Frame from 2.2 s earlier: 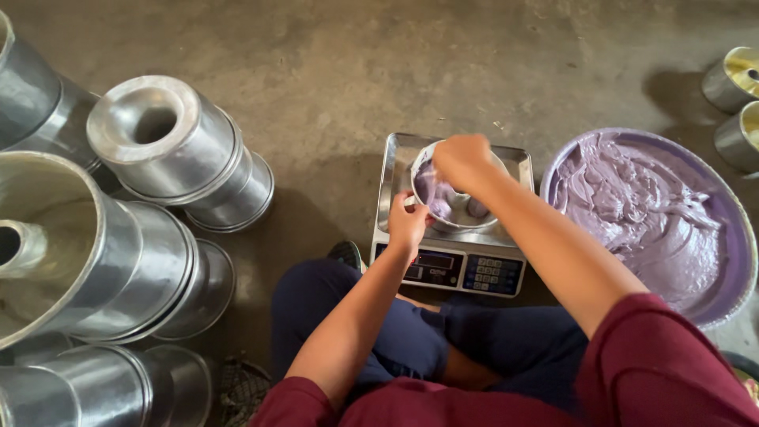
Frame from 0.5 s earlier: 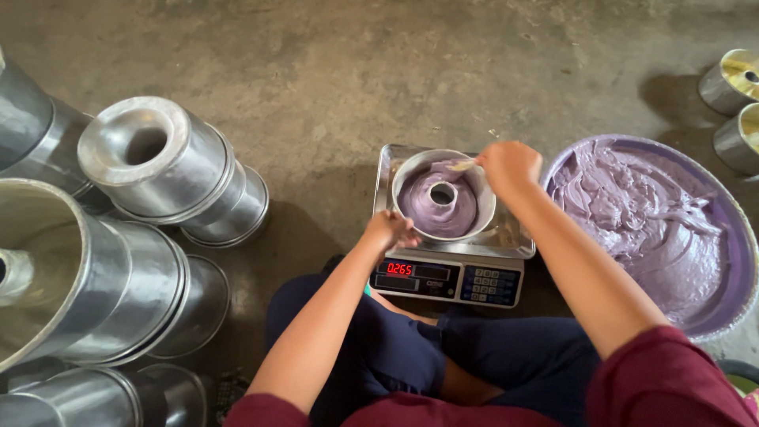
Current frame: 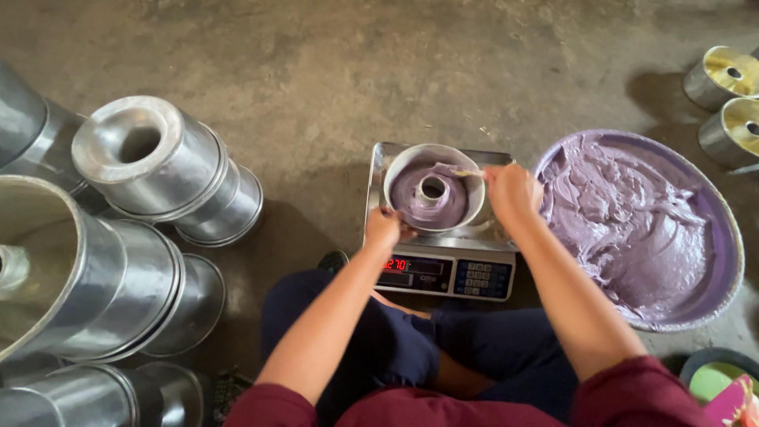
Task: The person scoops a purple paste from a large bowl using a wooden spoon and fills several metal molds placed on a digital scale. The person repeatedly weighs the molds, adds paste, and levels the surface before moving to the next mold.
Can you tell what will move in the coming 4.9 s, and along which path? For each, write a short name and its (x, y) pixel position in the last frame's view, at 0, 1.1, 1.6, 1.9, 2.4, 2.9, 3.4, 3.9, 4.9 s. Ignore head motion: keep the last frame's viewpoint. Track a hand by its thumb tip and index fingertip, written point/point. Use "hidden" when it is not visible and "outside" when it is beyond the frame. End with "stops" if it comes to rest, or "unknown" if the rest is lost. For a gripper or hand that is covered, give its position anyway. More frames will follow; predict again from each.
batter-coated spoon: (455, 172) (481, 162) (572, 201) (554, 221) (447, 197) (474, 160) (465, 158) (442, 145) (407, 129)
metal tube cake mold: (434, 190) (437, 185) (432, 187) (437, 184) (437, 184) (429, 182) (412, 171) (302, 141) (642, 49)
left hand: (401, 210)/(399, 214) (396, 201)/(385, 196) (431, 221)/(422, 219) (443, 228)/(435, 228) (420, 219)/(415, 219) (399, 198)/(379, 194) (378, 181)/(376, 178) (280, 163)/(269, 164) (234, 157)/(184, 113)
right hand: (487, 177)/(483, 175) (506, 204)/(506, 188) (595, 228)/(595, 215) (576, 239)/(576, 230) (473, 214)/(475, 206) (494, 199)/(480, 194) (481, 197)/(467, 190) (460, 176)/(447, 171) (429, 173)/(413, 166)

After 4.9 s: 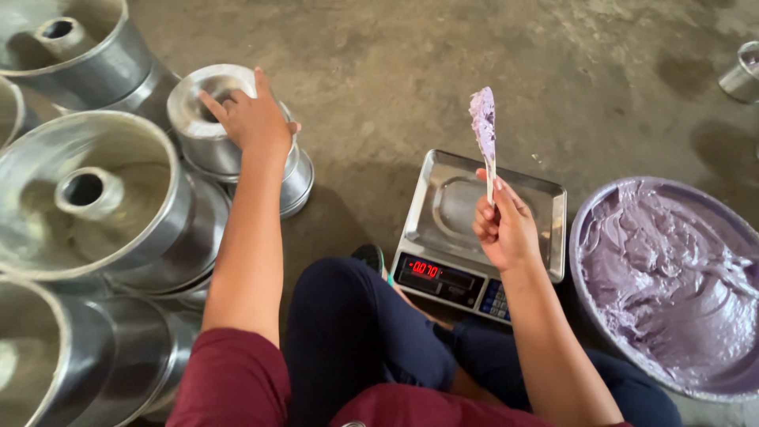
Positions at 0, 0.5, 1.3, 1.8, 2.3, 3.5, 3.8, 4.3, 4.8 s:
batter-coated spoon: (485, 133) (523, 165) (615, 218) (625, 295) (625, 296) (622, 235) (671, 225) (662, 300) (614, 268)
metal tube cake mold: (225, 119) (324, 137) (533, 229) (581, 253) (560, 222) (629, 276) (617, 264) (591, 247) (574, 237)
left hand: (295, 130)/(257, 76) (353, 117)/(307, 64) (484, 221)/(471, 219) (500, 225)/(519, 236) (483, 218)/(493, 223) (560, 258)/(539, 250) (555, 260)/(531, 248) (507, 242)/(507, 245) (508, 248)/(499, 242)
right hand: (499, 184)/(482, 174) (536, 220)/(515, 207) (609, 272)/(598, 261) (668, 313)/(645, 304) (645, 313)/(651, 315) (694, 257)/(666, 242) (713, 265)/(717, 251) (694, 324)/(692, 319) (628, 286)/(620, 291)

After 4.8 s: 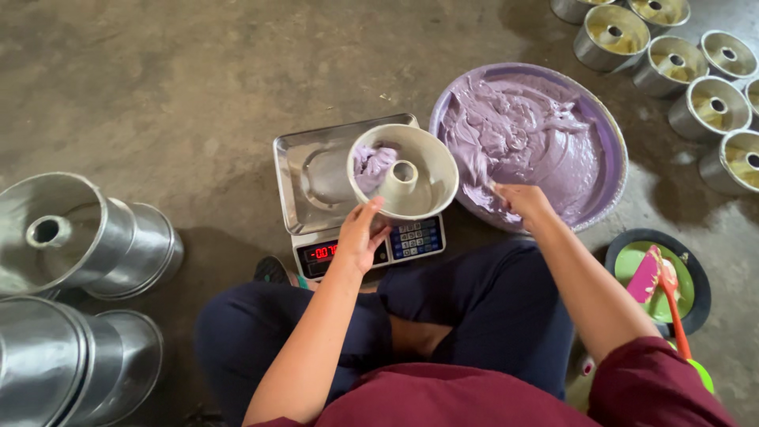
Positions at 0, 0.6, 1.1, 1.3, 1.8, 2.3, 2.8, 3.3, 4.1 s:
batter-coated spoon: (480, 176) (454, 137) (507, 115) (541, 195) (513, 198) (473, 126) (418, 141) (477, 94) (483, 177)
metal tube cake mold: (403, 173) (432, 179) (432, 177) (432, 172) (423, 175) (423, 180) (401, 166) (362, 171) (351, 170)
left hand: (378, 203)/(375, 200) (414, 203)/(400, 196) (404, 201)/(405, 203) (408, 209)/(398, 203) (393, 206)/(393, 202) (405, 210)/(386, 208) (388, 201)/(369, 200) (362, 216)/(354, 213) (391, 225)/(391, 219)
right hand: (495, 186)/(493, 192) (506, 133)/(496, 128) (538, 144)/(538, 135) (555, 199)/(539, 192) (535, 204)/(539, 202) (511, 148)/(515, 145) (454, 149)/(452, 146) (486, 144)/(484, 134) (515, 190)/(500, 184)

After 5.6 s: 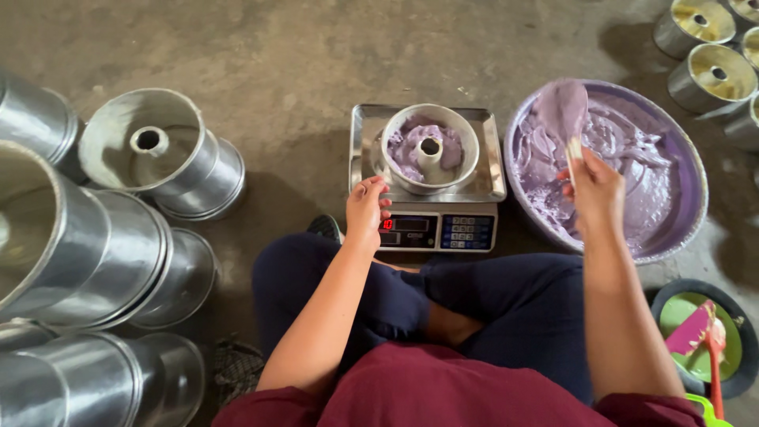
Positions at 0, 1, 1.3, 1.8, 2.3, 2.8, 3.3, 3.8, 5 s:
batter-coated spoon: (567, 121) (435, 162) (429, 128) (467, 128) (475, 110) (530, 166) (537, 152) (432, 147) (425, 115)
metal tube cake mold: (429, 148) (429, 148) (429, 148) (429, 148) (429, 148) (429, 148) (429, 148) (424, 152) (410, 141)
left hand: (381, 184)/(383, 181) (390, 193)/(392, 189) (381, 189)/(383, 183) (384, 177)/(385, 171) (383, 181)/(384, 178) (420, 201)/(419, 203) (391, 194)/(391, 198) (388, 183)/(386, 179) (402, 190)/(392, 185)
right hand: (576, 162)/(574, 144) (469, 184)/(469, 167) (448, 165)/(437, 159) (507, 144)/(501, 132) (506, 124)/(510, 114) (554, 187)/(550, 181) (553, 174)/(552, 168) (466, 148)/(464, 150) (440, 97)/(460, 84)

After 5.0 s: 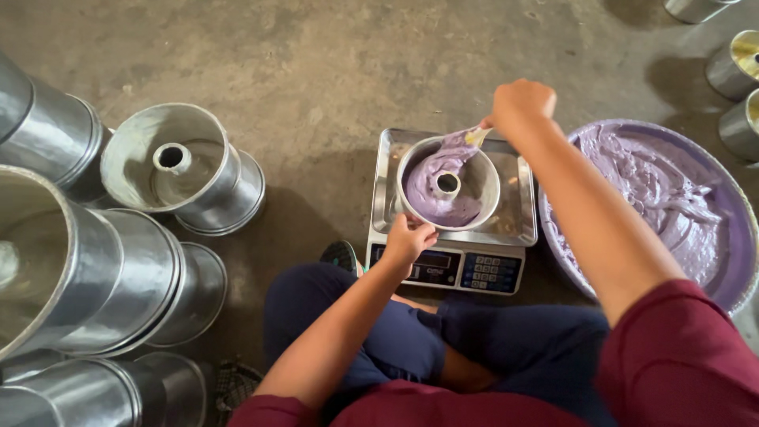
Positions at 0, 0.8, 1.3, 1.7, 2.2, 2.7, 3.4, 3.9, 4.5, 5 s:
batter-coated spoon: (460, 145) (433, 162) (441, 161) (466, 153) (475, 163) (483, 190) (401, 59) (514, 28) (243, 53) (307, 55)
metal tube cake mold: (448, 184) (444, 187) (450, 190) (455, 185) (457, 193) (460, 201) (309, 110) outside hidden hidden
metal tube cake mold: (171, 160) (171, 160) (171, 160) (171, 160) (171, 160) (171, 160) (171, 160) (171, 160) (177, 123) (273, 105)
left hand: (429, 223)/(418, 217) (402, 179)/(393, 177) (410, 184)/(395, 175) (409, 195)/(396, 198) (410, 197)/(393, 191) (422, 217)/(409, 214) (294, 146)/(277, 146) (497, 92)/(497, 83) (218, 155)/(230, 165) (286, 153)/(285, 161)
right hand: (479, 127)/(501, 113) (447, 160)/(447, 152) (467, 160)/(467, 155) (497, 161)/(497, 156) (504, 177)/(502, 168) (512, 215)/(510, 202) (421, 111)/(405, 102) (511, 88)/(497, 77) (282, 110)/(268, 112) (346, 114)/(330, 116)

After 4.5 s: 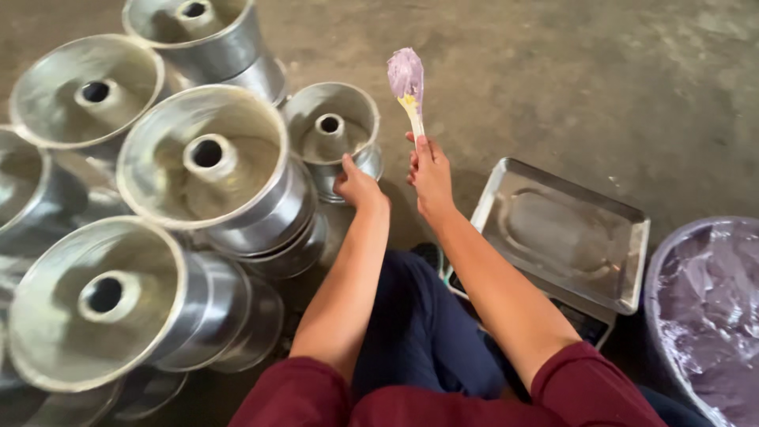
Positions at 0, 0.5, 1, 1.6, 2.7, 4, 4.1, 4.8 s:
batter-coated spoon: (408, 87) (464, 101) outside (747, 339) (732, 276) (701, 365) (693, 357) (753, 290)
metal tube cake mold: (330, 127) (419, 134) (650, 290) (678, 257) (698, 313) (668, 283) (658, 279) (678, 305)
left hand: (346, 159)/(349, 170) (406, 174)/(402, 181) (577, 281)/(568, 275) (589, 252)/(585, 253) (630, 296)/(605, 285) (574, 271)/(571, 275) (571, 270)/(565, 273) (609, 311)/(596, 304)
right hand: (422, 140)/(408, 138) (481, 158)/(463, 155) (753, 343)/(754, 335) outside outside (747, 393)/(749, 390) (724, 386)/(731, 387) outside

